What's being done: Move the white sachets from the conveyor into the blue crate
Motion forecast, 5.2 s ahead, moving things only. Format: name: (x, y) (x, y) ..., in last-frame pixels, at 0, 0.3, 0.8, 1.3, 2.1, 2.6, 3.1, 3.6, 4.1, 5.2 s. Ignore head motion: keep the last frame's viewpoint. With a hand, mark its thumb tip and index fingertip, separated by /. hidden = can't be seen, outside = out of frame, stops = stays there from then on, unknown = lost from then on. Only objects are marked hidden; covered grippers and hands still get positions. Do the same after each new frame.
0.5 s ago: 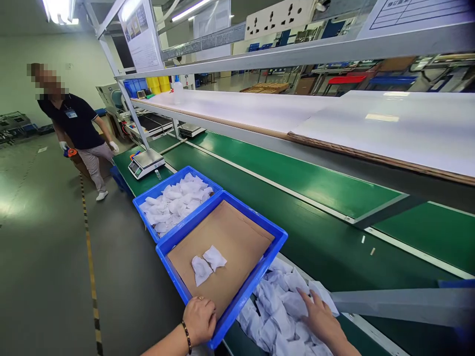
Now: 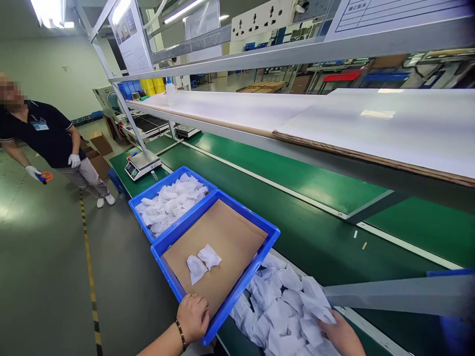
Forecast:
white sachet: (294, 276) (280, 266) (241, 258) (233, 268) (228, 275) (227, 272) (225, 269) stops
white sachet: hidden hidden hidden hidden (245, 256) (237, 241) (235, 235) (237, 238) stops
white sachet: hidden hidden hidden hidden hidden (311, 300) (310, 302) (224, 247) stops
white sachet: hidden hidden hidden hidden hidden hidden hidden outside (246, 255) (246, 255)
white sachet: hidden hidden hidden hidden hidden hidden hidden hidden outside (229, 247)
left hand: (205, 313)/(206, 312) (205, 313)/(206, 312) (205, 316)/(206, 313) (206, 314)/(207, 309) (226, 286)/(222, 256) (231, 264)/(237, 246) (228, 250)/(225, 233) (239, 293)/(243, 278) (256, 340)/(265, 326) (249, 345)/(251, 334)

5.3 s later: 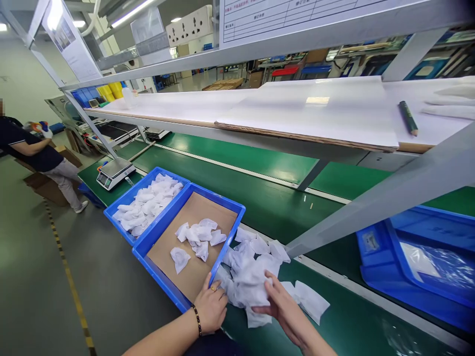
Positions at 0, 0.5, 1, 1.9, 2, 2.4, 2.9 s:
handful of white sachets: (254, 283) (200, 237) stops
white sachet: hidden (265, 319) (226, 292) (163, 246) stops
left hand: (228, 311)/(228, 303) (216, 310)/(223, 300) (218, 311)/(222, 302) (219, 315)/(222, 301) (219, 315)/(222, 302) (220, 302)/(217, 301) (221, 302)/(216, 302)
right hand: (265, 283)/(261, 272) (267, 332)/(257, 321) unknown

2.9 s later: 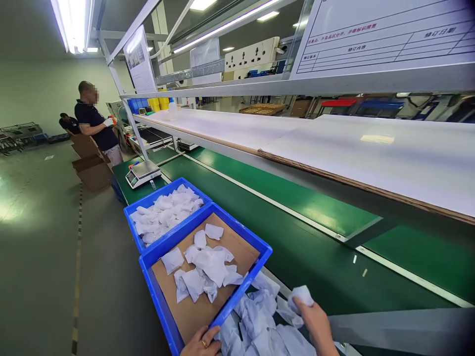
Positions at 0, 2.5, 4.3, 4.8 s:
pair of white sachets: hidden hidden (263, 269) (229, 244)
left hand: outside/(217, 354) outside outside outside

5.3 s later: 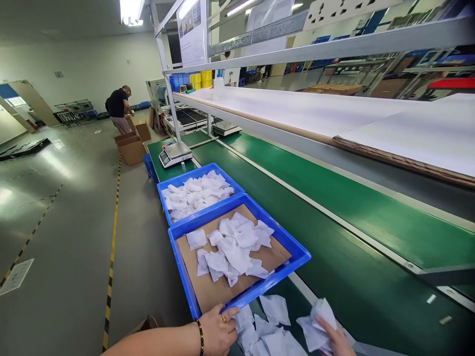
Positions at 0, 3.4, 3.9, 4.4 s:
handful of white sachets: hidden (248, 339) (250, 330) hidden
left hand: (233, 345)/(232, 334) (233, 346)/(232, 334) (232, 345)/(231, 333) outside/(230, 348)

